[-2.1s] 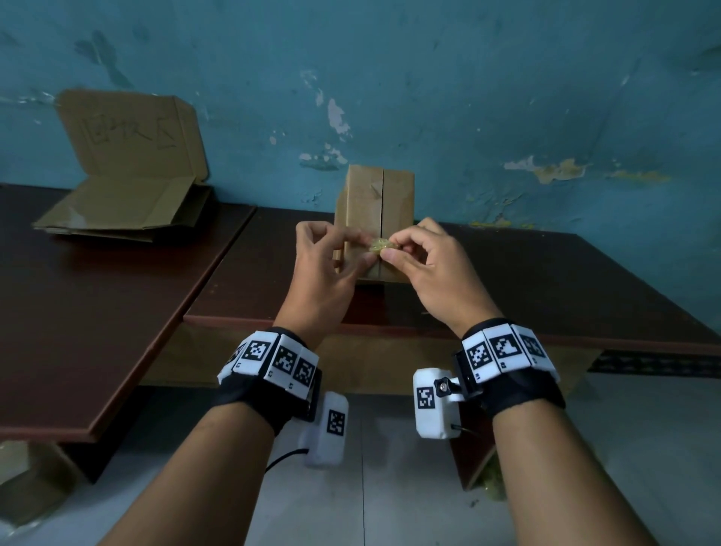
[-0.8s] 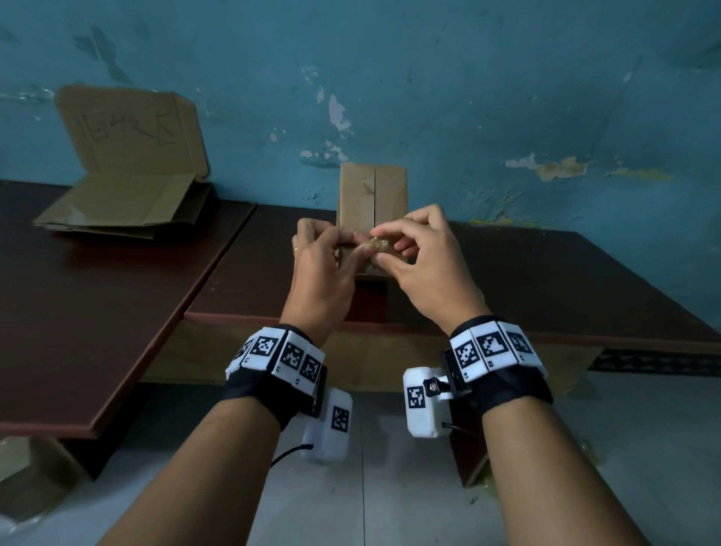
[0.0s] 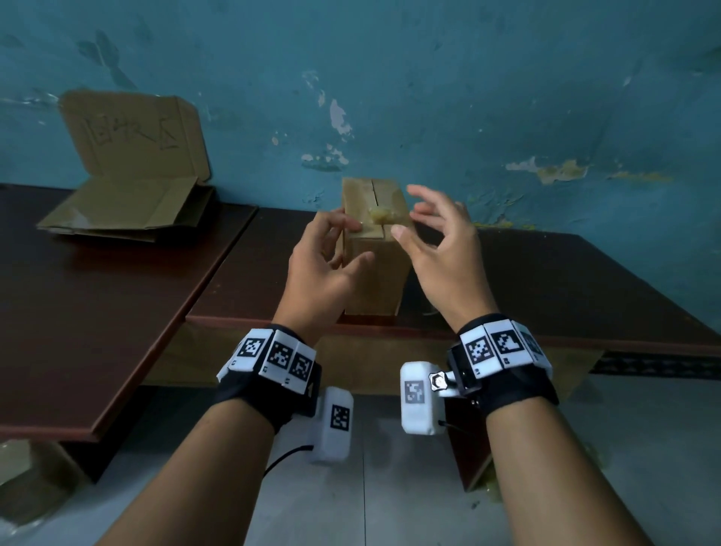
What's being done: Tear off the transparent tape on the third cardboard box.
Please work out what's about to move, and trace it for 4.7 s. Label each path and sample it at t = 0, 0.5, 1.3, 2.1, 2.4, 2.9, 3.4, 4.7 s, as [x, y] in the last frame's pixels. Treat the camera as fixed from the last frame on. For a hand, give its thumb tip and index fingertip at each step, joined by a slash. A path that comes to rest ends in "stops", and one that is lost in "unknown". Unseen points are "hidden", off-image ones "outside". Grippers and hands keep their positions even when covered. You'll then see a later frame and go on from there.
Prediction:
small brown cardboard box: [375, 245] [372, 245] [373, 255] [369, 246] [369, 239] [369, 231] [365, 232] [376, 231]
crumpled strip of transparent tape: [381, 215] [381, 215] [381, 215] [381, 215] [369, 222] [363, 231] [360, 228] [370, 243]
left hand: [369, 255]/[354, 235] [360, 248]/[350, 240] [347, 241]/[352, 226] [351, 237]/[343, 235] [355, 245]/[350, 217] [363, 237]/[359, 234] [351, 231]/[351, 238] [366, 241]/[356, 245]
right hand: [398, 228]/[406, 194] [384, 246]/[392, 227] [388, 244]/[392, 227] [381, 249]/[395, 223] [380, 256]/[394, 233] [372, 268]/[389, 249] [369, 266]/[378, 227] [386, 272]/[389, 263]

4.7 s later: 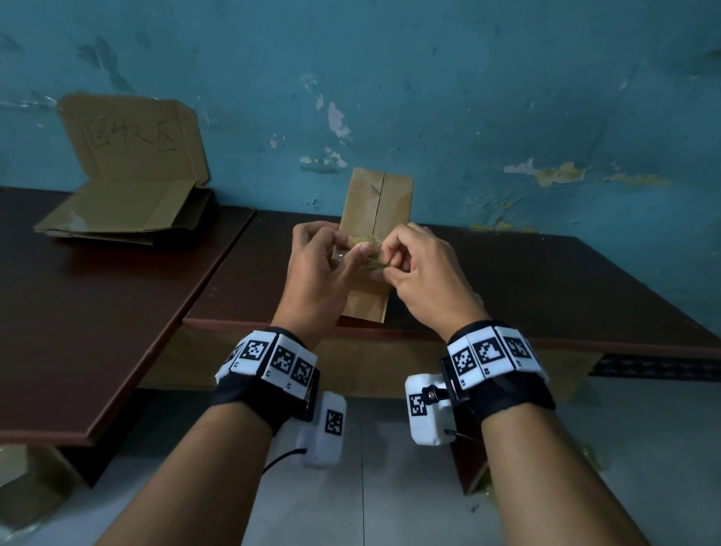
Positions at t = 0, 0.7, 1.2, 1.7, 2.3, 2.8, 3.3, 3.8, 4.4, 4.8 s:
small brown cardboard box: [373, 234] [369, 232] [360, 228] [367, 228] [392, 237] [408, 223] [409, 224] [405, 227] stops
crumpled strip of transparent tape: [366, 245] [365, 248] [342, 241] [331, 235] [342, 238] [349, 237] [352, 238] [350, 232] [358, 225] [356, 227]
left hand: [364, 243]/[354, 247] [357, 241]/[343, 250] [351, 232]/[337, 246] [352, 230]/[336, 235] [347, 229]/[329, 234] [384, 253]/[367, 275] [380, 267]/[371, 279] [379, 277]/[362, 274] [370, 264]/[366, 261] [360, 251]/[363, 258]
right hand: [384, 274]/[386, 266] [380, 267]/[378, 262] [373, 260]/[386, 227] [368, 231]/[398, 214] [389, 222]/[430, 233] [393, 231]/[462, 226] [391, 231]/[453, 223] [389, 225]/[449, 213] [397, 217]/[451, 221] [396, 220]/[443, 217]

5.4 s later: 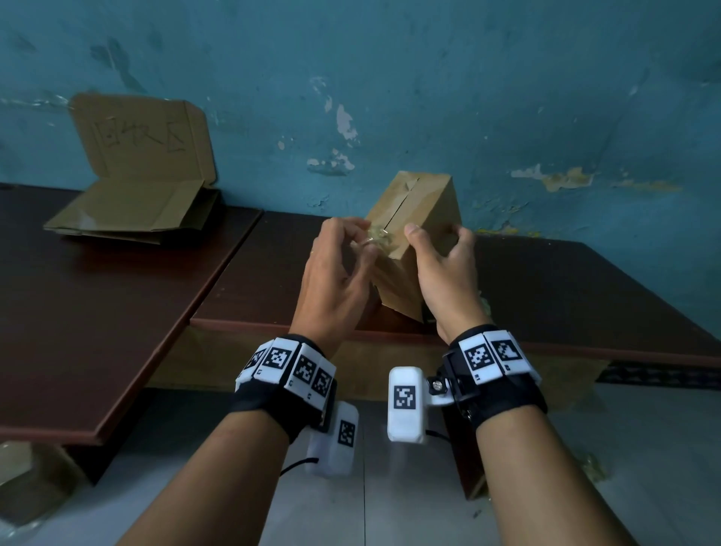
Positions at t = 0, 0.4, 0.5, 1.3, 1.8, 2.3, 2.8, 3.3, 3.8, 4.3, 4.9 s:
small brown cardboard box: [412, 234] [405, 235] [404, 235] [408, 235] [406, 236] [411, 238] [407, 236] [412, 238] [411, 238] [413, 211] [429, 221]
crumpled strip of transparent tape: [377, 239] [378, 249] [375, 246] [381, 246] [368, 250] [383, 244] [379, 245] [380, 247] [377, 251] [359, 250] [373, 256]
left hand: [374, 245]/[365, 243] [362, 240]/[355, 236] [358, 239]/[348, 231] [351, 245]/[381, 248] [387, 262]/[377, 248] [367, 249]/[374, 243] [375, 260]/[370, 249] [400, 257]/[369, 239] [376, 245]/[360, 243] [371, 238]/[346, 237] [379, 268]/[368, 264]
right hand: [413, 223]/[454, 220] [409, 221]/[442, 215] [408, 222]/[439, 214] [417, 223]/[441, 218] [414, 222]/[442, 216] [424, 219]/[442, 217] [420, 218]/[442, 218] [430, 223]/[443, 226] [435, 232]/[431, 233] [427, 233]/[473, 211] [405, 217]/[458, 237]

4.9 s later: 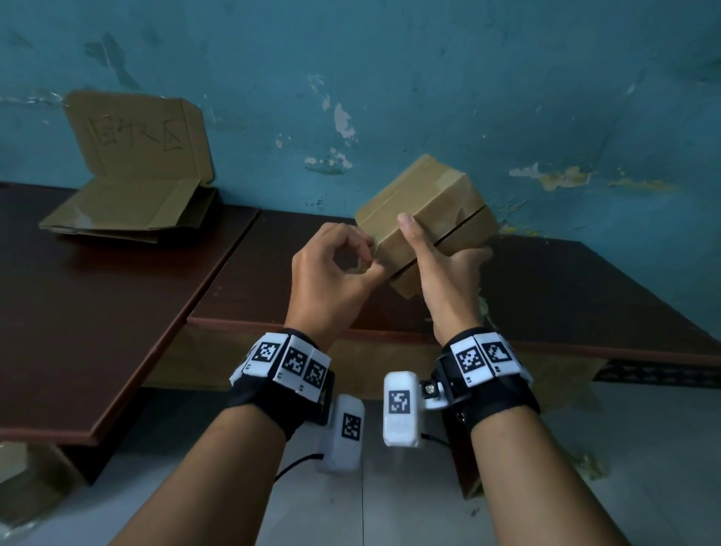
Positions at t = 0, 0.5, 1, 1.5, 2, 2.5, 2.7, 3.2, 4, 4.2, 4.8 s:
small brown cardboard box: [427, 220] [427, 216] [422, 214] [426, 213] [425, 210] [417, 207] [415, 202] [420, 199] [420, 206] [426, 207] [440, 213]
crumpled strip of transparent tape: [371, 254] [377, 252] [375, 261] [379, 262] [376, 286] [373, 295] [372, 293] [379, 293] [382, 288] [384, 284] [382, 271]
left hand: [377, 266]/[366, 262] [391, 262]/[375, 263] [382, 269]/[372, 273] [392, 258]/[377, 261] [387, 254]/[375, 263] [374, 263]/[378, 285] [369, 263]/[374, 282] [374, 251]/[377, 274] [361, 253]/[368, 271] [369, 258]/[362, 260] [404, 251]/[383, 259]
right hand: [403, 216]/[456, 236] [407, 224]/[461, 238] [399, 232]/[454, 234] [409, 230]/[461, 232] [409, 229]/[463, 228] [397, 243]/[453, 226] [395, 240]/[449, 224] [399, 237]/[452, 220] [413, 221]/[458, 224] [415, 217]/[460, 228] [425, 217]/[469, 236]

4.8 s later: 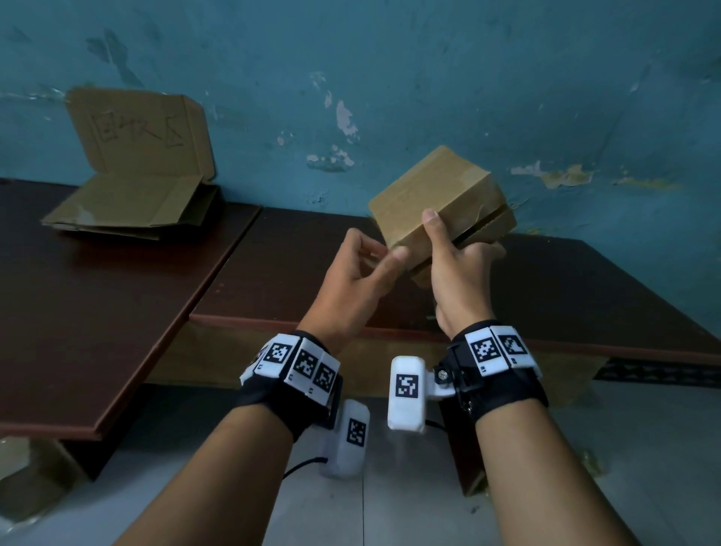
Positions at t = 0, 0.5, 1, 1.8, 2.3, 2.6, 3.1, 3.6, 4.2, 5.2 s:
small brown cardboard box: [443, 211] [433, 218] [443, 214] [428, 218] [423, 219] [423, 224] [428, 228] [426, 236] [415, 244] [398, 257]
crumpled strip of transparent tape: [384, 269] [382, 257] [382, 246] [381, 245] [377, 247] [381, 248] [388, 254] [384, 257] [379, 254] [362, 275]
left hand: [407, 248]/[386, 257] [411, 261]/[376, 260] [380, 256]/[357, 229] [368, 241]/[361, 237] [398, 248]/[371, 258] [394, 253]/[378, 262] [391, 262]/[396, 268] [390, 255]/[390, 261] [394, 250]/[367, 255] [359, 275]/[363, 269]
right hand: [427, 214]/[471, 234] [426, 216]/[474, 250] [435, 210]/[483, 253] [426, 204]/[454, 246] [421, 210]/[450, 244] [424, 214]/[461, 256] [435, 207]/[449, 245] [442, 205]/[446, 250] [441, 212]/[438, 257] [395, 242]/[391, 269]

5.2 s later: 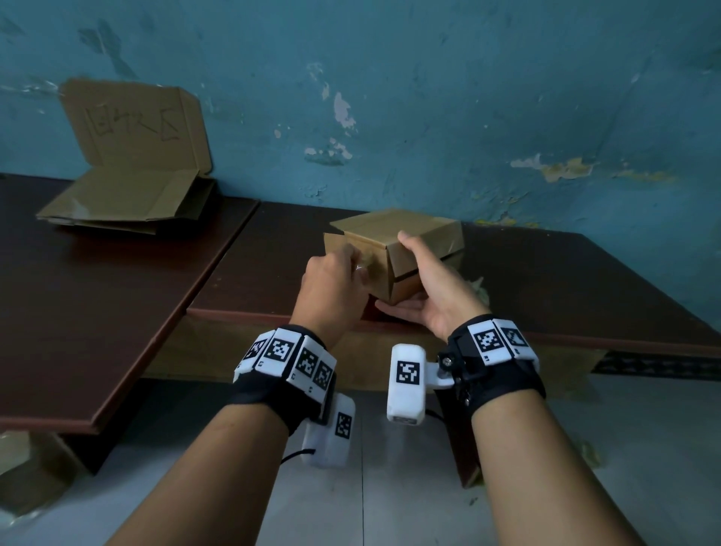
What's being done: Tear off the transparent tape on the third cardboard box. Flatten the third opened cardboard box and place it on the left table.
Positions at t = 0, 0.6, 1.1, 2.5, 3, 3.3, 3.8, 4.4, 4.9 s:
small brown cardboard box: [397, 250] [422, 232] [414, 213] [364, 226] [372, 217] [368, 221] [386, 232] [395, 225] [395, 222]
crumpled strip of transparent tape: [360, 268] [363, 251] [369, 299] [361, 296] stops
left hand: [357, 268]/[361, 262] [346, 230]/[357, 258] [360, 297]/[364, 296] [374, 239]/[331, 221] [315, 212]/[318, 250] [352, 226]/[326, 218] [364, 244]/[348, 221] [332, 253]/[353, 212] [345, 238]/[350, 206]
right hand: [393, 234]/[389, 262] [433, 222]/[434, 247] [413, 214]/[434, 242] [386, 243]/[387, 228] [424, 237]/[431, 250] [392, 237]/[395, 235] [395, 228]/[434, 179] [442, 187]/[445, 228] [441, 180]/[436, 212]

